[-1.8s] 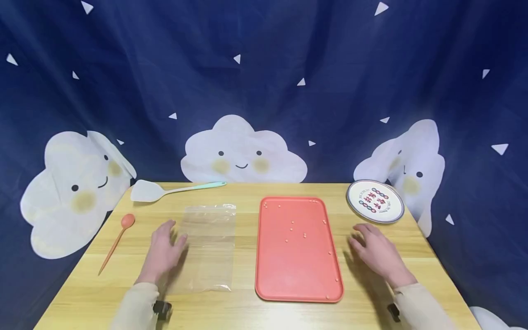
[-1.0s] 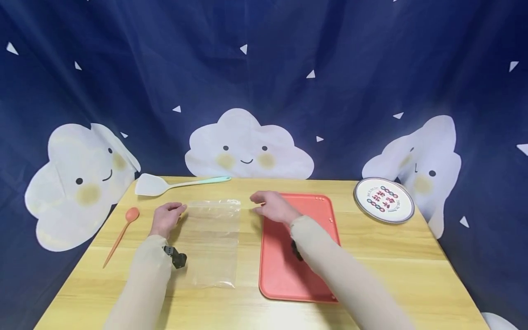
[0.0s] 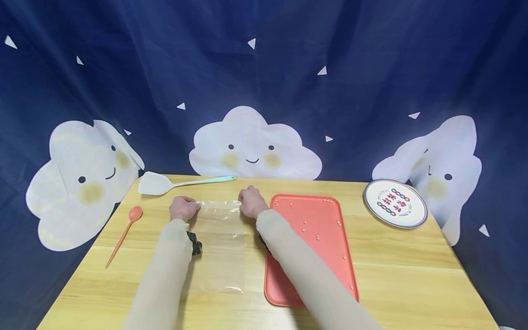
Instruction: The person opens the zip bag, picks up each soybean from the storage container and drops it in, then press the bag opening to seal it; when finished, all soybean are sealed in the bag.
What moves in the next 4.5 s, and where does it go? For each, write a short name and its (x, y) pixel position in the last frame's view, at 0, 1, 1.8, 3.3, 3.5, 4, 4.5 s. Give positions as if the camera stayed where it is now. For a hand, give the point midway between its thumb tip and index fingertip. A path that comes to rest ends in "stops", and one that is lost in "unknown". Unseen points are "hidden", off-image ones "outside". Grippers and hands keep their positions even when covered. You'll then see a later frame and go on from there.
clear plastic zip bag: (218, 246) (209, 243) (232, 250) (266, 253) (266, 256) (267, 258) (268, 261)
left hand: (194, 205) (184, 198) (199, 197) (240, 215) (241, 216) (243, 216) (259, 222)
right hand: (239, 206) (240, 206) (268, 205) (289, 228) (289, 228) stops

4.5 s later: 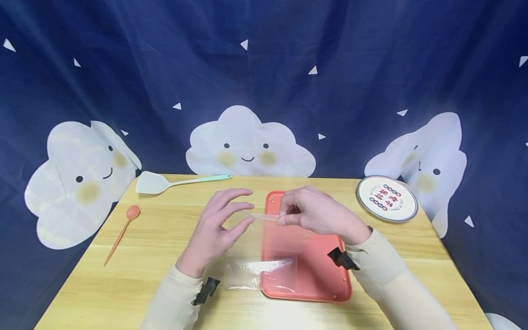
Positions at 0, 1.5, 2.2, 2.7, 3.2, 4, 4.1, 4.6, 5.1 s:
clear plastic zip bag: (262, 252) (286, 259) (286, 264) (291, 267) (288, 266) (286, 266) (286, 265) (283, 264) (277, 264)
left hand: (252, 215) (266, 221) (261, 221) (260, 219) (258, 221) (264, 222) (264, 225) (255, 219) (245, 222)
right hand: (280, 224) (276, 217) (271, 214) (274, 216) (277, 221) (276, 221) (278, 219) (275, 220) (276, 216)

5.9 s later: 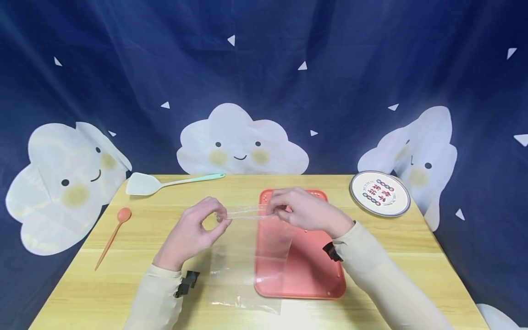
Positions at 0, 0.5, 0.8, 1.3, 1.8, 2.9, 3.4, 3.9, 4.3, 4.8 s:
clear plastic zip bag: (249, 258) (249, 258) (242, 256) (239, 246) (239, 245) (222, 240) stops
left hand: (226, 222) (221, 222) (221, 222) (223, 221) (220, 221) (200, 217) (197, 221) stops
right hand: (272, 215) (274, 212) (275, 220) (274, 223) (260, 227) (238, 222) (239, 221) (255, 206) (299, 208) (307, 227)

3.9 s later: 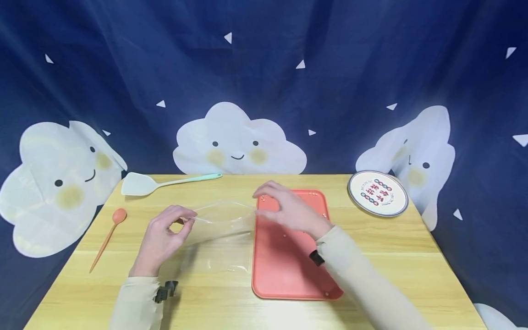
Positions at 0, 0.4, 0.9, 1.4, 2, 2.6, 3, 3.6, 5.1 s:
small yellow soybean: hidden hidden (303, 227) (303, 228) (304, 227) (299, 208) (259, 201) (224, 207) hidden
right hand: (253, 207) (297, 208) (305, 228) (303, 229) (304, 230) (297, 211) (257, 204) (222, 208) (289, 221)

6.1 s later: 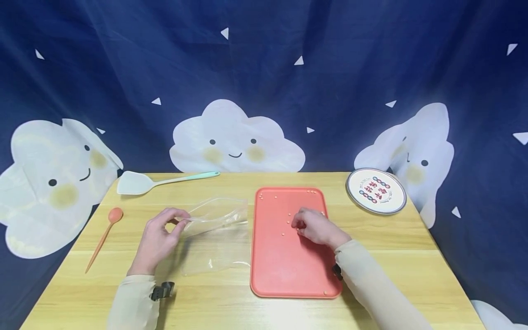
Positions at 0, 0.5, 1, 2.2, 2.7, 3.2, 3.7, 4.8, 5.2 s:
small yellow soybean: (296, 228) (295, 228) (293, 226) (227, 200) hidden hidden hidden hidden hidden
right hand: (295, 231) (295, 231) (294, 226) (225, 201) (217, 206) (251, 207) (289, 219) (325, 246) (324, 246)

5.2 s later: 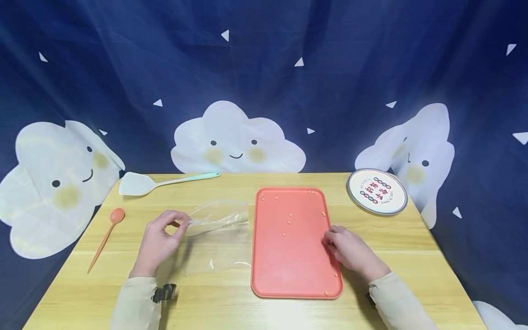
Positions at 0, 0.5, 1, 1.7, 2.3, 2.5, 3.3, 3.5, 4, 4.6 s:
small yellow soybean: (327, 245) (314, 229) (283, 208) (227, 202) hidden hidden hidden hidden hidden hidden
right hand: (325, 247) (314, 232) (281, 212) (225, 203) (230, 204) (239, 205) (298, 226) (309, 238) (328, 267) (333, 272)

